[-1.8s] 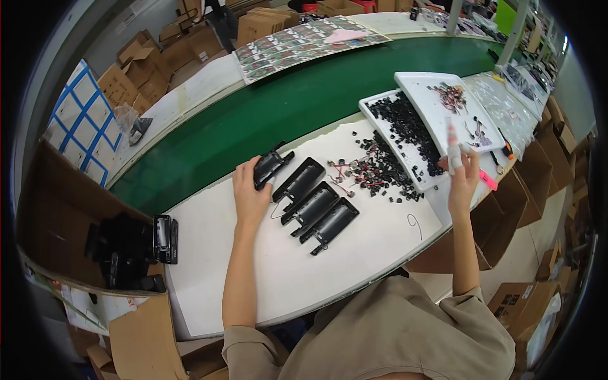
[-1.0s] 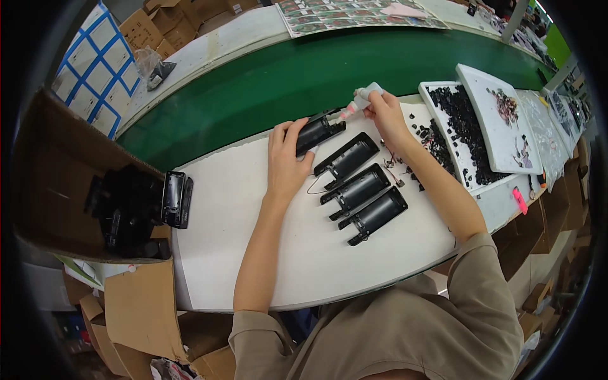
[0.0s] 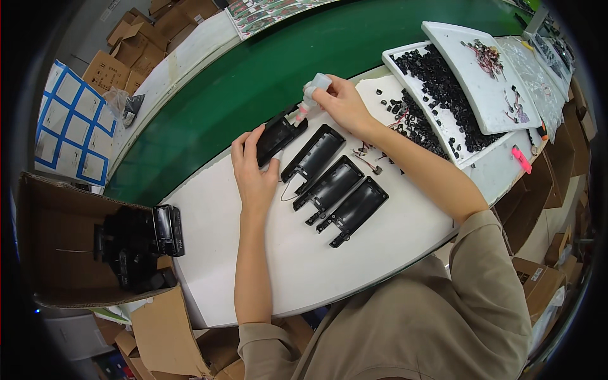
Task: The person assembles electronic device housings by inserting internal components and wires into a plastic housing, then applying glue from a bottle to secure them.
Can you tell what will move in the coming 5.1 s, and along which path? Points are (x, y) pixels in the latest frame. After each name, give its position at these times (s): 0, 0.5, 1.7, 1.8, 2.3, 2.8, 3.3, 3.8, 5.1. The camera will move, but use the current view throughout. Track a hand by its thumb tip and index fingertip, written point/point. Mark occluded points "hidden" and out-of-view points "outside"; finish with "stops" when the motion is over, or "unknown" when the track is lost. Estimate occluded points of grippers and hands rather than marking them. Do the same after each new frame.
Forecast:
glue bottle with pink nozzle: (313, 93) (322, 74) (518, 164) (509, 164) (502, 171) (509, 178) stops
black plastic housing: (278, 136) (272, 140) (290, 141) (288, 139) (288, 139) (288, 139) (278, 142) (264, 115) (272, 117)
black plastic housing: (314, 156) (314, 156) (318, 152) (317, 152) (290, 167) (273, 181) (278, 195) stops
small component with red wires: hidden hidden (362, 137) (362, 137) (362, 137) (362, 137) (351, 123) (342, 111) (300, 90)
left hand: (271, 158)/(263, 128) (272, 155)/(261, 127) (269, 170)/(297, 149) (277, 167)/(298, 155) (257, 183)/(271, 171) (264, 207)/(262, 196) (276, 160)/(265, 144) (278, 133)/(258, 107) (290, 133)/(265, 101)
right hand: (309, 92)/(307, 89) (322, 64)/(317, 72) (509, 174)/(517, 154) (503, 173)/(510, 155) (495, 173)/(507, 161) (497, 180)/(513, 172) (354, 125)/(358, 119) (340, 118)/(340, 106) (306, 85)/(299, 80)

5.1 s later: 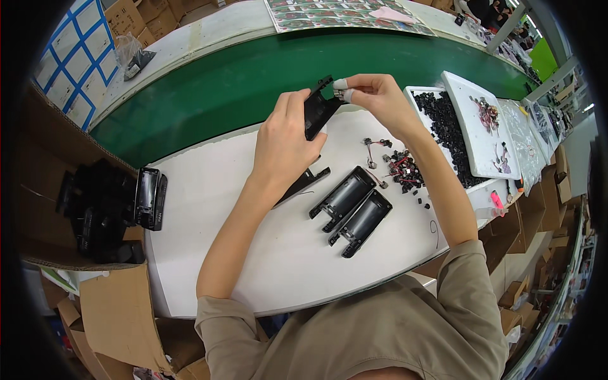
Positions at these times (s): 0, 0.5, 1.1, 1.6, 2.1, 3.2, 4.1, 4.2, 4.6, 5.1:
black plastic housing: (320, 108) (330, 114) (330, 118) (327, 119) (342, 124) (356, 84) stops
black plastic housing: (345, 197) (345, 197) (345, 197) (345, 197) (345, 197) (333, 220) (337, 206) (339, 206) stops
black plastic housing: (363, 220) (363, 220) (363, 220) (363, 220) (363, 220) (337, 253) (347, 261) stops
small component with red wires: (339, 95) (354, 95) (352, 96) (345, 98) (351, 111) hidden hidden hidden hidden hidden
left hand: (317, 130)/(307, 93) (323, 134)/(317, 96) (324, 136)/(322, 98) (325, 135)/(321, 97) (333, 142)/(323, 104) (294, 243)/(332, 203) (332, 225)/(323, 206) (334, 225)/(324, 204) (345, 220)/(342, 187) (346, 222)/(341, 189)
right hand: (344, 93)/(337, 86) (340, 99)/(345, 98) (341, 105)/(349, 100) (335, 104)/(343, 102) (370, 117)/(368, 101) (372, 256)/(364, 257) (415, 193)/(408, 184) (404, 187)/(397, 176) (403, 181)/(396, 166) (443, 214)/(442, 202)

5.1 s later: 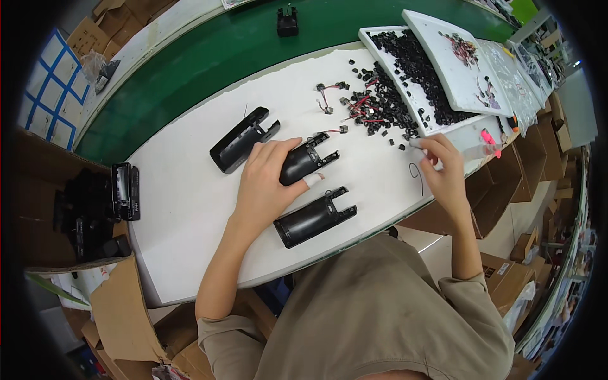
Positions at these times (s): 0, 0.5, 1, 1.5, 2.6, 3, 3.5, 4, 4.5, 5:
glue bottle with pink nozzle: (478, 152) (478, 152) (478, 152) (478, 152) (478, 152) (478, 155) (377, 144) (369, 147) (377, 145) (473, 152)
small black cap: (402, 147) (391, 145) (394, 157) (320, 153) hidden hidden hidden hidden hidden hidden
left hand: (311, 178)/(298, 143) (307, 179)/(296, 145) (307, 180)/(299, 145) (305, 179)/(306, 142) (303, 180)/(301, 144) (303, 180)/(301, 143) (302, 182)/(303, 147) (294, 183)/(304, 150) (299, 182)/(302, 147) (302, 176)/(293, 137)
right hand: (425, 158)/(420, 144) (409, 155)/(399, 148) (400, 163)/(402, 153) (336, 161)/(330, 149) (474, 164)/(499, 160) (463, 153)/(489, 147) (385, 133)/(373, 125) (370, 150)/(369, 133) (384, 142)/(380, 132) (471, 161)/(481, 147)

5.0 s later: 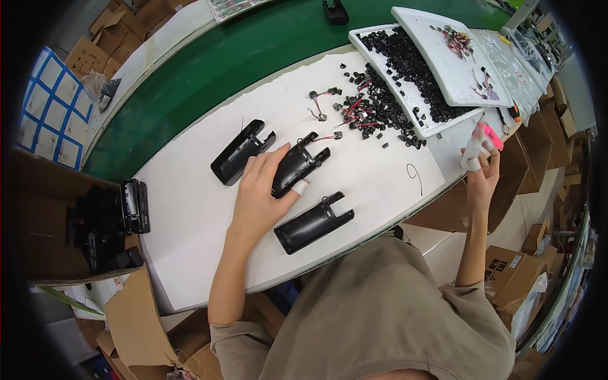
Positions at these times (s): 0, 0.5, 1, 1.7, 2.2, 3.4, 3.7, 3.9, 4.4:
black plastic housing: (296, 166) (298, 167) (296, 169) (297, 169) (299, 169) (304, 168) stops
small component with red wires: (332, 137) (332, 137) (332, 137) (325, 124) (304, 150) (314, 153) stops
left hand: (300, 184)/(288, 146) (298, 189)/(285, 145) (294, 193)/(284, 156) (297, 193)/(284, 160) (299, 191)/(286, 156) (298, 194)/(291, 155) (299, 195)/(292, 154) stops
right hand: (472, 156)/(482, 141) (460, 147)/(477, 134) (423, 161)/(423, 145) (346, 143)/(341, 130) (319, 152)/(322, 146) (331, 143)/(321, 113) (328, 149)/(314, 109) (329, 150)/(308, 102) (329, 142)/(314, 95)

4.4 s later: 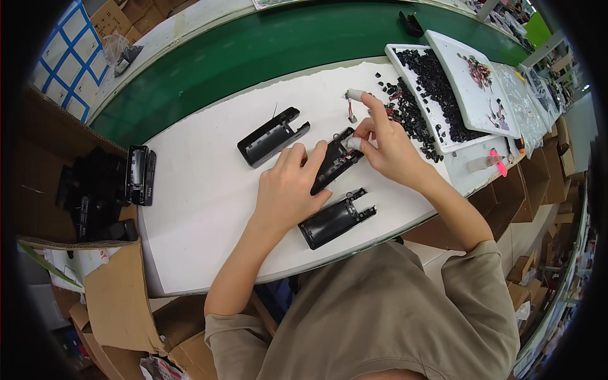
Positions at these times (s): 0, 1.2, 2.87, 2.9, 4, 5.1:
black plastic housing: (334, 161) (328, 163) (320, 172) (320, 173) (321, 179) (342, 22)
left hand: (320, 190)/(324, 143) (322, 190)/(317, 141) (337, 194)/(321, 156) (337, 194)/(321, 156) (336, 190)/(320, 155) (340, 42)/(305, 31)
right hand: (358, 142)/(354, 95) (388, 149)/(378, 137) (346, 151)/(342, 124) (344, 153)/(340, 127) (352, 156)/(327, 124) (410, 199)/(414, 174)

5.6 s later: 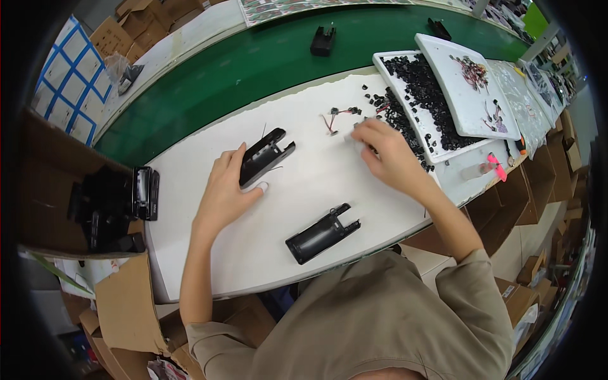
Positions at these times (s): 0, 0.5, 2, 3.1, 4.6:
black plastic housing: (263, 159) (277, 157) (299, 158) (309, 162) (294, 165)
left hand: (260, 187)/(245, 146) (266, 184)/(256, 149) (292, 184)/(281, 150) (293, 188)/(297, 154) (288, 189)/(287, 152)
right hand: (367, 149)/(356, 137) (352, 135)/(338, 127) (371, 121)/(370, 116) (335, 167)/(323, 156) (472, 177)/(492, 181)

